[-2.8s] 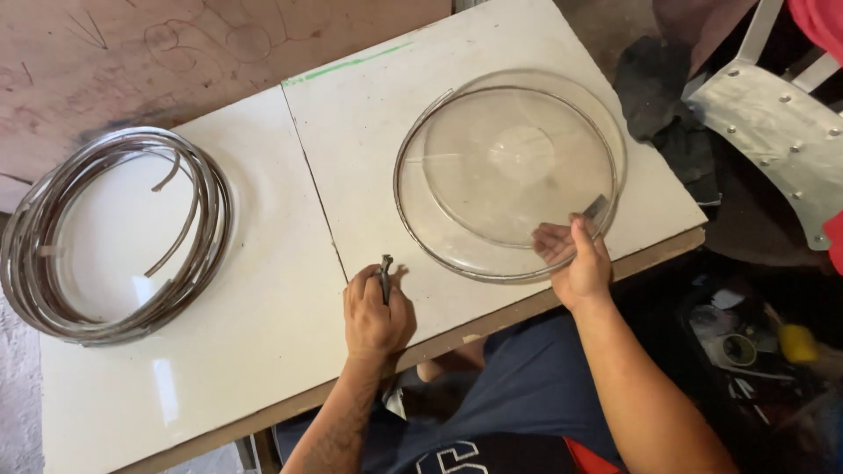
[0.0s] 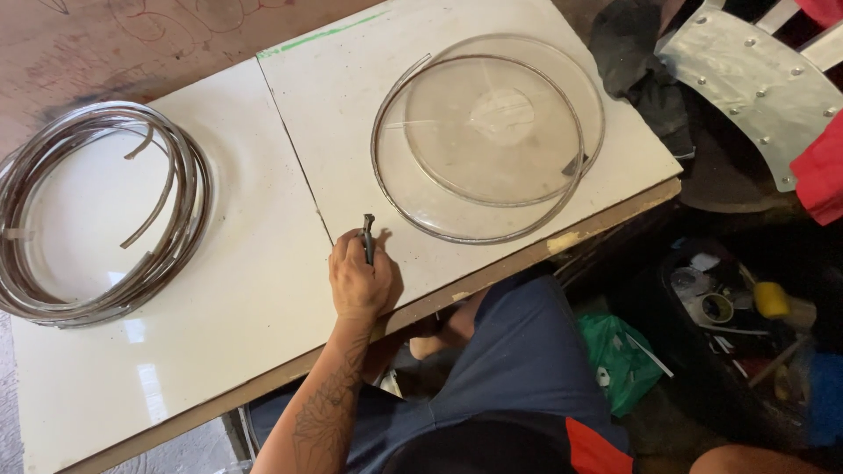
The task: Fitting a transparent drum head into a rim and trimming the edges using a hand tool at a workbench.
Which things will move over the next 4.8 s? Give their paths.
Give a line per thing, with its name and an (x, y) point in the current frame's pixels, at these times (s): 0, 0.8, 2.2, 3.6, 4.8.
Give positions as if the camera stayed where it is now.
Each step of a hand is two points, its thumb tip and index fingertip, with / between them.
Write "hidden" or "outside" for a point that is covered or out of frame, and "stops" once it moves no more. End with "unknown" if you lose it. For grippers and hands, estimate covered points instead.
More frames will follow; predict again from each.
cracked clear drum head with metal rim: (477, 149) (477, 149) (488, 145) (624, 88) (565, 116)
dark metal pincers: (369, 240) (371, 240) (374, 237) (487, 307) (462, 302)
left hand: (374, 251)/(369, 250) (378, 250)/(372, 250) (379, 250)/(374, 249) (488, 334)/(504, 306) (463, 326)/(472, 332)

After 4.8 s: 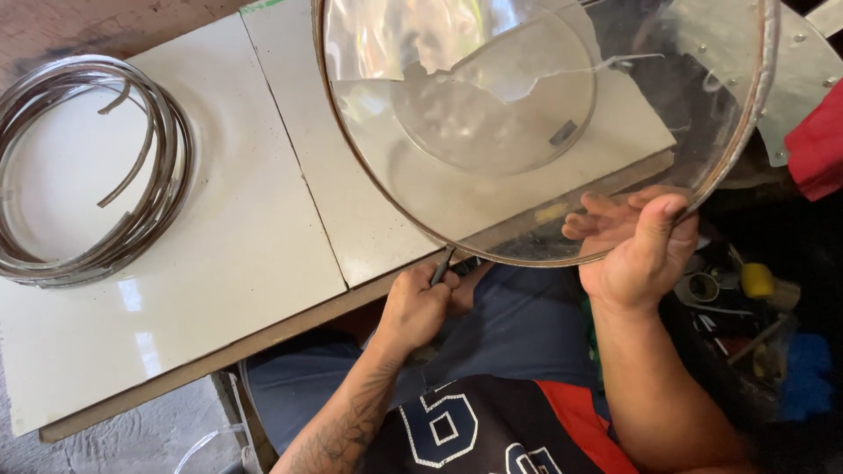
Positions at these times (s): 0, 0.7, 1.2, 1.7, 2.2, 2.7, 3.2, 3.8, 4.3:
cracked clear drum head with metal rim: (543, 72) (550, 87) (571, 90) (569, 85) (552, 88) (537, 85) (547, 83) stops
left hand: (441, 292)/(450, 299) (444, 296)/(453, 310) (435, 306)/(453, 307) (433, 293)/(449, 294) (434, 289)/(436, 300) (425, 294)/(442, 281) (432, 297)/(453, 278) (433, 304)/(449, 297) (436, 300)/(446, 303)
right hand: (678, 198)/(639, 196) (691, 170)/(648, 178) (707, 178)/(662, 183) (707, 182)/(660, 185) (698, 173)/(652, 182) (658, 155)/(635, 162) (668, 163)/(641, 167) (664, 178)/(638, 182) (665, 190)/(638, 190)

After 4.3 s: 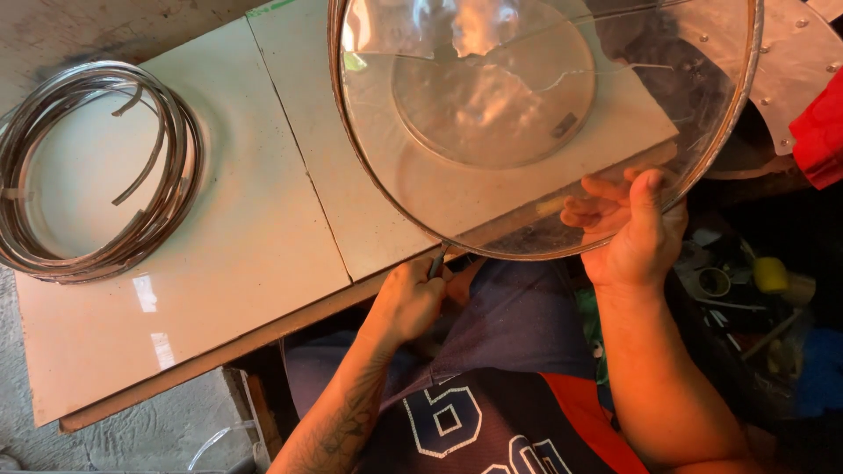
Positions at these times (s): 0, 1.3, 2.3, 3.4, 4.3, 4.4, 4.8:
cracked clear drum head with metal rim: (544, 74) (541, 88) (572, 61) (547, 84) (559, 73) stops
left hand: (437, 290)/(447, 294) (435, 277)/(434, 291) (437, 284)/(452, 284) (437, 282)/(444, 286) (453, 285)/(463, 286) stops
right hand: (662, 175)/(637, 177) (655, 161)/(631, 170) (677, 166)/(649, 167) (661, 161)/(634, 170) (658, 189)/(634, 187) (653, 194)/(630, 192) (660, 183)/(634, 184)

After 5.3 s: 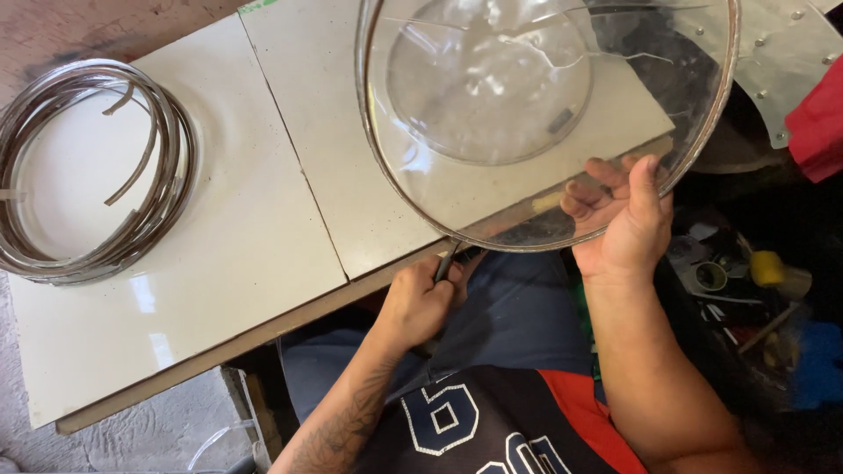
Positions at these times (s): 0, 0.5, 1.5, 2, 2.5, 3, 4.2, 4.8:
cracked clear drum head with metal rim: (549, 76) (570, 68) (555, 76) (546, 95) (475, 121) stops
dark metal pincers: (444, 265) (441, 256) (442, 261) (377, 237) (373, 203) stops
left hand: (447, 285)/(457, 281) (441, 284)/(459, 273) (442, 281)/(453, 281) (384, 261)/(396, 244) (379, 213)/(377, 206) stops
right hand: (658, 157)/(631, 165) (678, 159)/(649, 166) (665, 160)/(637, 169) (649, 155)/(625, 165) (553, 146)/(541, 156) (532, 159)/(531, 165) stops

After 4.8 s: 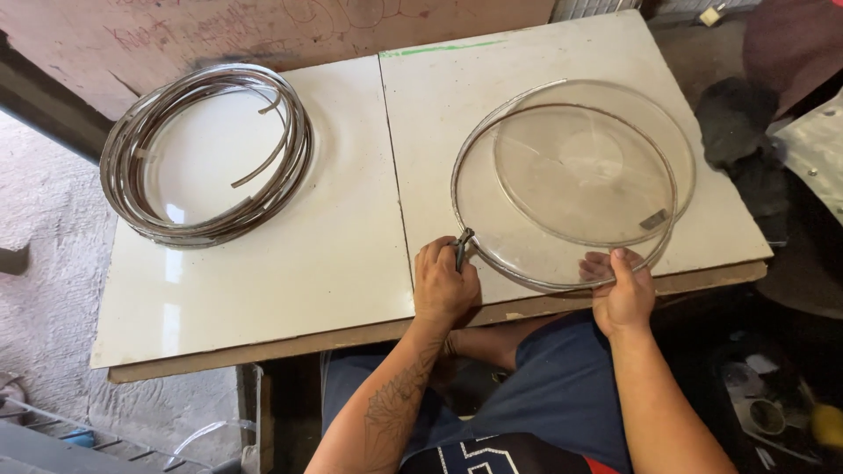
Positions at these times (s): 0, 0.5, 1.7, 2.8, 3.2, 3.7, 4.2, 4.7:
cracked clear drum head with metal rim: (564, 196) (564, 196) (628, 188) (631, 169) (631, 179) (628, 177) (641, 174) (631, 168)
dark metal pincers: (461, 252) (461, 252) (501, 337) (519, 332) (515, 330) (497, 321) (503, 327) (499, 322)
left hand: (460, 263)/(459, 257) (460, 265)/(459, 258) (502, 352)/(505, 345) (525, 352)/(531, 349) (517, 348)/(523, 354) (496, 340)/(503, 339) (501, 351)/(516, 341) (495, 340)/(502, 345)
right hand: (618, 247)/(616, 253) (616, 251)/(612, 251) (729, 249)/(728, 263) (739, 276)/(744, 270) (738, 265)/(726, 272) (717, 256)/(708, 260) (724, 265)/(713, 269) (705, 283)/(695, 286)

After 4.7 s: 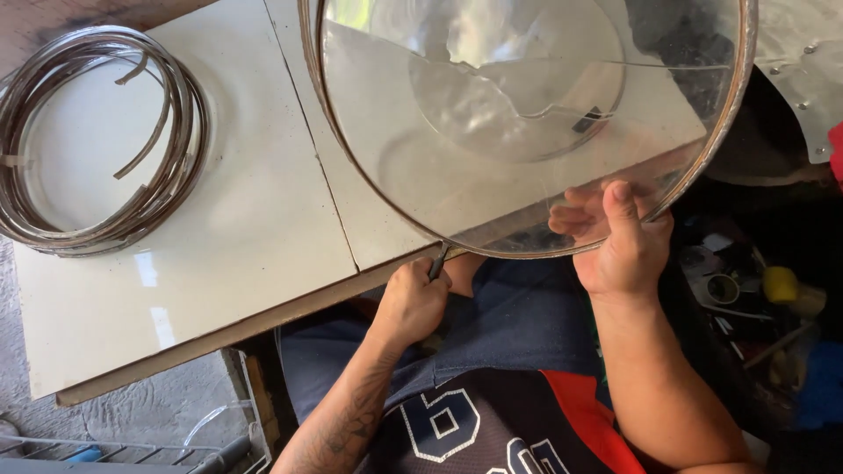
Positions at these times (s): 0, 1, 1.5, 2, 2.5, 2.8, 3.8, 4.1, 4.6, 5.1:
cracked clear drum head with metal rim: (533, 68) (556, 87) (553, 82) (551, 92) (557, 83) (552, 77) (555, 80) (549, 87) (561, 72) (550, 67)
left hand: (435, 282)/(445, 285) (440, 280)/(442, 283) (433, 283)/(434, 289) (435, 286)/(441, 287) (454, 288)/(455, 298) stops
right hand: (623, 182)/(615, 187) (648, 163)/(637, 174) (640, 173)/(628, 180) (645, 168)/(630, 178) (648, 171)/(637, 178) (637, 179)/(625, 188) (643, 171)/(627, 180) (641, 168)/(623, 178) (648, 173)/(635, 179) (631, 185)/(618, 193)

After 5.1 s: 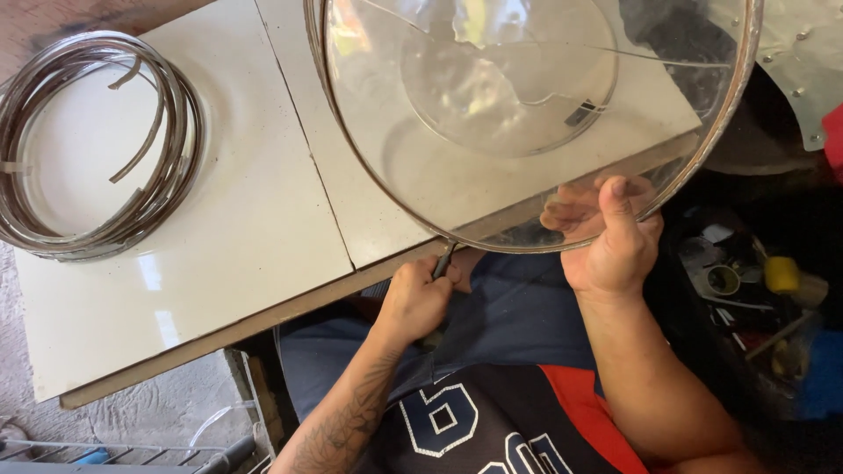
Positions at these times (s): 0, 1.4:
right hand: (621, 175)/(609, 183) (625, 158)/(615, 164)

